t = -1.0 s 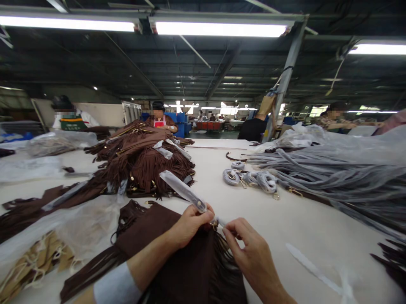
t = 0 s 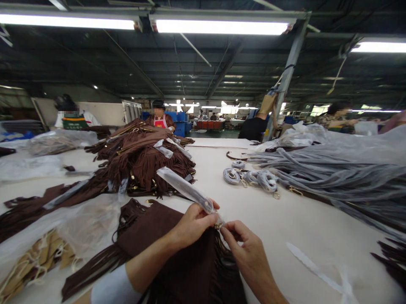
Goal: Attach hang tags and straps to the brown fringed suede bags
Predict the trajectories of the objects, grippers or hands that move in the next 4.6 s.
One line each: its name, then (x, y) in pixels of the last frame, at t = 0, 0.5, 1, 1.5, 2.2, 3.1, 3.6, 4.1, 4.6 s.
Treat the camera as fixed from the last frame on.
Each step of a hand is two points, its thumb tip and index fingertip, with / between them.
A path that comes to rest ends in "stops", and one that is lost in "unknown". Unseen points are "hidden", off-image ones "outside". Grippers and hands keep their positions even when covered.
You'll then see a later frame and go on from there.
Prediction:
kraft hang tag with string: hidden hidden hidden hidden hidden (233, 247) (238, 252) (232, 241) (227, 231)
left hand: (220, 218)/(219, 210) (223, 227)/(227, 228) (212, 225)/(222, 229) (219, 228)/(219, 232) (218, 214)/(219, 220) (218, 228)/(218, 232) (215, 222)/(215, 221) (224, 230)/(231, 224) (225, 225)/(229, 219)
right hand: (221, 227)/(221, 235) (219, 229)/(219, 230) (222, 227)/(221, 229) (221, 228)/(219, 228) (224, 230)/(221, 231) (228, 227)/(231, 239) (233, 230)/(226, 224) (231, 237)/(227, 240) (241, 228)/(237, 221)

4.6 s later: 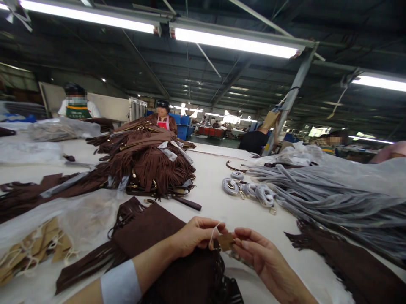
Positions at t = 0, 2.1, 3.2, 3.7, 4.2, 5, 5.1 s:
brown fringed suede bag: (164, 249) outside stops
brown fringed suede bag: hidden (160, 195) (160, 272) (160, 272) (142, 276) (144, 287) (141, 286)
kraft hang tag with string: hidden hidden hidden outside outside outside (215, 299)
left hand: (225, 235)/(228, 229) (162, 181)/(159, 177) outside (33, 274)/(29, 283) (169, 294)/(165, 300) (151, 294)/outside outside

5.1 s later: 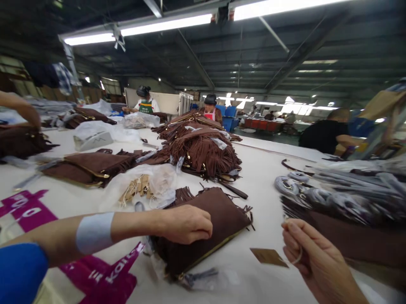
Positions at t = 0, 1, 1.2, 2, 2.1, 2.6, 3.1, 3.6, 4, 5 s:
brown fringed suede bag: (202, 228) (213, 210) (212, 211) (208, 211) (209, 209) (210, 208) (207, 206) (208, 206) (208, 205) (211, 204)
kraft hang tag with string: (269, 257) (290, 296) outside (293, 302) (292, 301) (285, 297) (272, 287) (275, 295) (273, 294) hidden
left hand: (208, 233)/(210, 244) (231, 253)/(245, 248) (228, 267)/(231, 265) (207, 244)/(210, 247) (209, 240)/(214, 241) (208, 241)/(214, 241) (203, 245)/(207, 240) (207, 248)/(207, 236) (211, 249)/(210, 235) (211, 225)/(213, 230)
right hand: (289, 225)/(285, 229) (264, 249)/(271, 267) (264, 254)/(270, 275) (233, 259)/(234, 271) (232, 253)/(232, 265) (220, 249)/(221, 260) (217, 243)/(216, 255) (218, 244)/(216, 253) (217, 242)/(214, 249) (224, 241)/(221, 247)

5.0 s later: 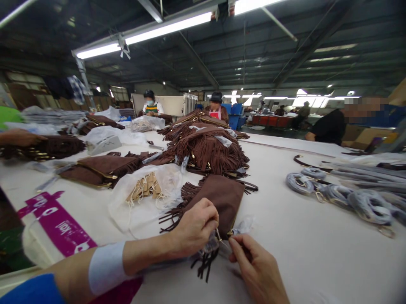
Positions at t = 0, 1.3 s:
left hand: (214, 224)/(216, 229) (227, 241)/(223, 238)
right hand: (228, 240)/(226, 247) (236, 236)/(234, 238)

